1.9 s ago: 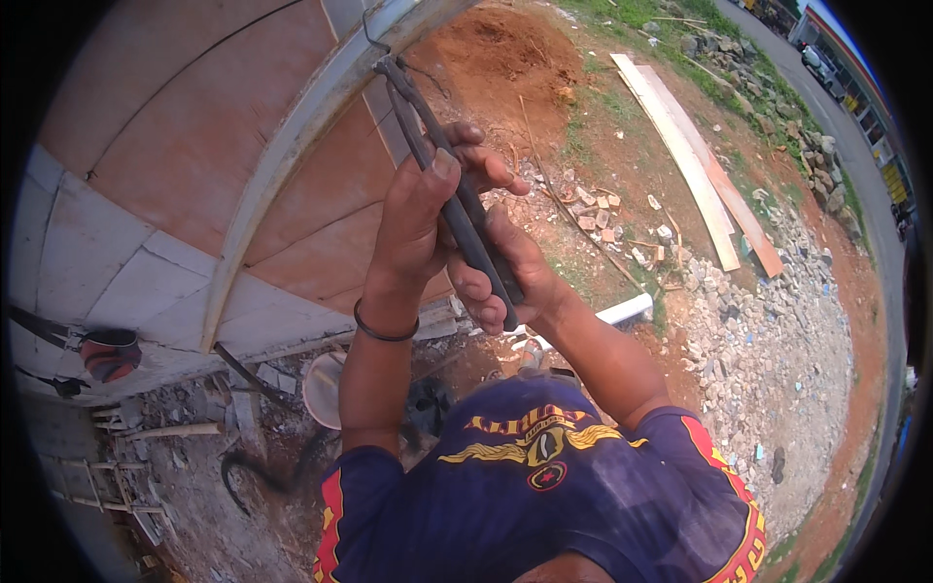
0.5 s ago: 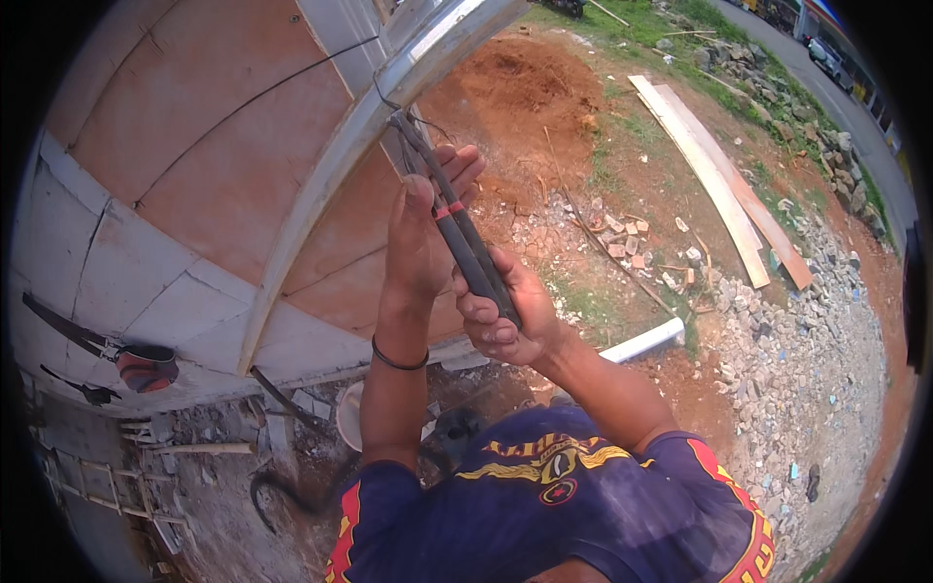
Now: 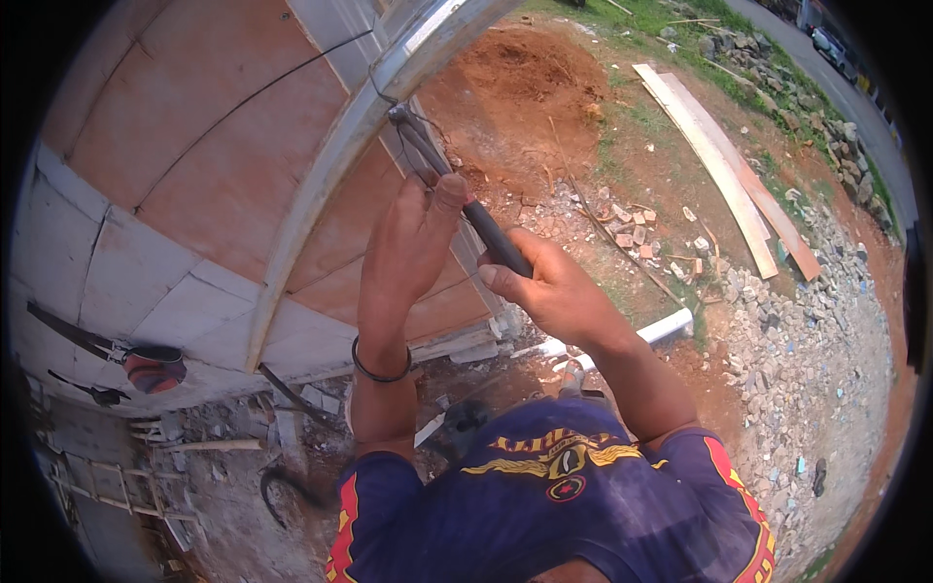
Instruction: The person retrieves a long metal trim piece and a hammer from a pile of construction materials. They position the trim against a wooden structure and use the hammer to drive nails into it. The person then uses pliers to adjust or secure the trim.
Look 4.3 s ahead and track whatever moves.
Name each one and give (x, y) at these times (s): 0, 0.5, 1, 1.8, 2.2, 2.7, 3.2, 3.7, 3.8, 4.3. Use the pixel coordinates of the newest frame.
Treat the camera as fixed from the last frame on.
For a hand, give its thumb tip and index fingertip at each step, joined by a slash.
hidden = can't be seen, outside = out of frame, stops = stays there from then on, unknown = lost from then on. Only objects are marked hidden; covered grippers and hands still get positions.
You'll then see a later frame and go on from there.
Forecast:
black long-handled pincers with red bands: (458, 194) (440, 201) (452, 198) (353, 229) (379, 231) (388, 235) (421, 219) (388, 240) (396, 239) (506, 237)
thin metal tie wire: (389, 101) (386, 103) (387, 103) (360, 119) (384, 111) (383, 101) (420, 98) (375, 121) (376, 120) (356, 126)
left hand: (452, 176)/(437, 199) outside outside outside outside (412, 176)/(391, 195) (397, 164)/(414, 184) (383, 183)/(379, 207) (373, 182)/(380, 205) (369, 195)/(386, 212)
right hand: (489, 276)/(490, 266) (452, 276)/(475, 256) (478, 260)/(460, 245) (337, 257)/(346, 233) (379, 252)/(357, 242) (413, 285)/(372, 281) (469, 269)/(416, 298) (407, 313)/(388, 295) (430, 302)/(415, 272) (542, 288)/(531, 234)

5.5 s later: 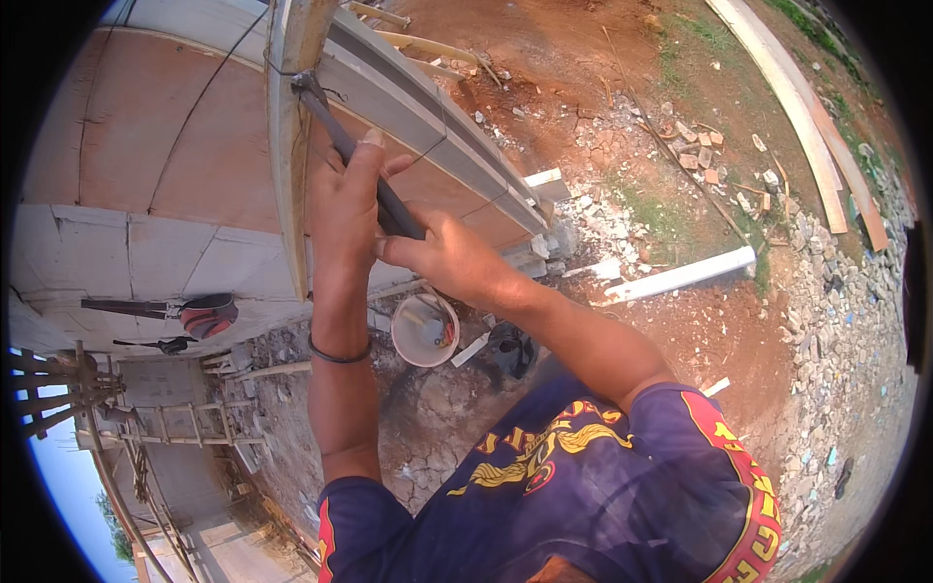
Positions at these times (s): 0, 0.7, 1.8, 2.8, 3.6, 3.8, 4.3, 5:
black long-handled pincers with red bands: (369, 172) (325, 186) (262, 215) (280, 222) (282, 215) (287, 213) (289, 227) (330, 211)
thin metal tie wire: (296, 77) (297, 82) (273, 105) (285, 97) (282, 108) (286, 104) (284, 121) (290, 105)
left hand: (367, 139)/(371, 152) (274, 178)/(328, 164) (288, 221)/(245, 197) (339, 311)/(308, 279) (349, 318)/(271, 287) (370, 329)/(283, 292) (326, 296)/(261, 299) (405, 296)/(350, 263)
right hand: (377, 241)/(385, 213) (383, 39)/(386, 28) (322, 39)/outside (253, 192)/(250, 191) (297, 197)/(247, 208) (316, 200)/(265, 223) (323, 251)/(279, 234) (321, 246)/(319, 186)

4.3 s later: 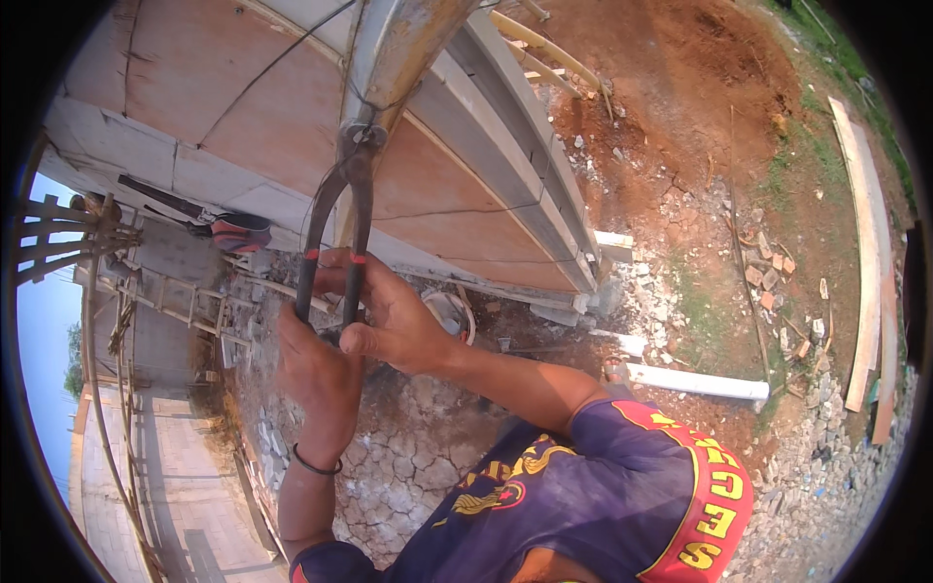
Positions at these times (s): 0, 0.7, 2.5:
black long-handled pincers with red bands: (335, 248) (383, 260) (538, 313)
thin metal tie wire: (367, 121) (377, 113) (386, 140)
left hand: (353, 316)/(286, 299) (427, 379)/(388, 303) (410, 267)/(420, 266)
right hand: (357, 338)/(322, 256) (359, 310)/(378, 237) (519, 357)/(532, 337)

